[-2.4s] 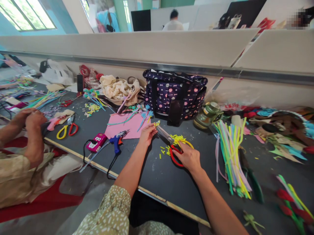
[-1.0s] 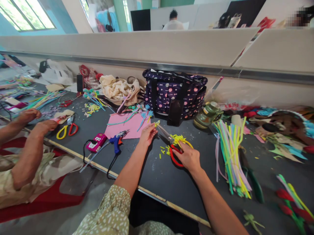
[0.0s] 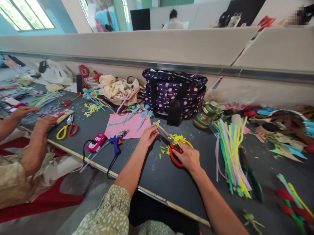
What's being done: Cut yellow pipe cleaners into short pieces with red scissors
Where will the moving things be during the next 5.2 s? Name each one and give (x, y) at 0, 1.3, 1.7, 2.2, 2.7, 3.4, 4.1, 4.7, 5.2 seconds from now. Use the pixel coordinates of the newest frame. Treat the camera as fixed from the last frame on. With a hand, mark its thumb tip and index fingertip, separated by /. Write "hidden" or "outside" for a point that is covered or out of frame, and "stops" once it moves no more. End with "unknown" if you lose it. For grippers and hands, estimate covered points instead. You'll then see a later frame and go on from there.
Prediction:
red and yellow handled scissors: (173, 143) (173, 143) (174, 142) (175, 142) (176, 141) (181, 139) stops
left hand: (157, 127)/(156, 125) (157, 128)/(156, 127) (157, 128)/(156, 126) (159, 130)/(159, 127) (156, 131)/(157, 124) (166, 137)/(168, 133) (157, 132)/(158, 128) (154, 131)/(154, 123) (157, 131)/(158, 127)
right hand: (174, 149)/(177, 142) (174, 150)/(176, 146) (175, 148)/(178, 143) (176, 147)/(181, 143) (177, 147)/(182, 142) (179, 144)/(184, 143) stops

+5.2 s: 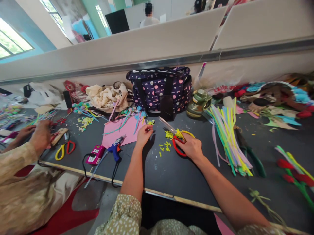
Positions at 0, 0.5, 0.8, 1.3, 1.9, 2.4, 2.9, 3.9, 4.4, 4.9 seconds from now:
red and yellow handled scissors: (176, 134) (176, 134) (176, 135) (177, 135) (179, 133) (178, 132) (180, 131) (179, 132) (177, 133) (171, 139)
short yellow pipe cleaner bunch: hidden hidden hidden hidden hidden hidden hidden hidden (162, 142) (150, 124)
left hand: (153, 131)/(153, 127) (165, 144)/(166, 145) (167, 145)/(167, 145) (170, 140)/(169, 140) (166, 141)/(167, 141) (163, 142)/(165, 142) (168, 142)/(172, 142) (166, 144)/(167, 144) (164, 138)/(165, 138) (150, 126)/(149, 125)
right hand: (176, 140)/(180, 139) (176, 140)/(182, 140) (176, 140)/(182, 140) (177, 140)/(180, 136) (178, 138)/(181, 135) (177, 137)/(181, 135) (178, 137)/(182, 134) (178, 138)/(182, 132) (177, 139)/(180, 136) (172, 145)/(175, 140)

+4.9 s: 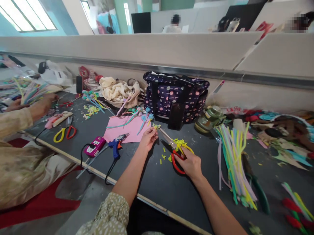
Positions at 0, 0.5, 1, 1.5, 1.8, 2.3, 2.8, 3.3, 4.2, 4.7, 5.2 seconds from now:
right hand: (175, 155)/(179, 150) (174, 156)/(178, 151) (174, 156)/(178, 152) (173, 156)/(177, 156) (174, 156)/(177, 155) (174, 156)/(178, 152) (174, 155)/(178, 152) (173, 156)/(176, 152) (173, 156)/(176, 156) (172, 156)/(179, 148) (174, 155)/(178, 151)

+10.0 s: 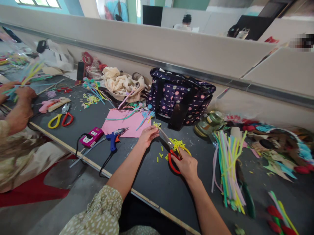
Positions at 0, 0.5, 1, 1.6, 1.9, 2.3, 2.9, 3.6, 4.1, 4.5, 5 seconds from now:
right hand: (172, 155)/(177, 154) (173, 154)/(177, 150) (172, 155)/(177, 151) (173, 155)/(177, 150) stops

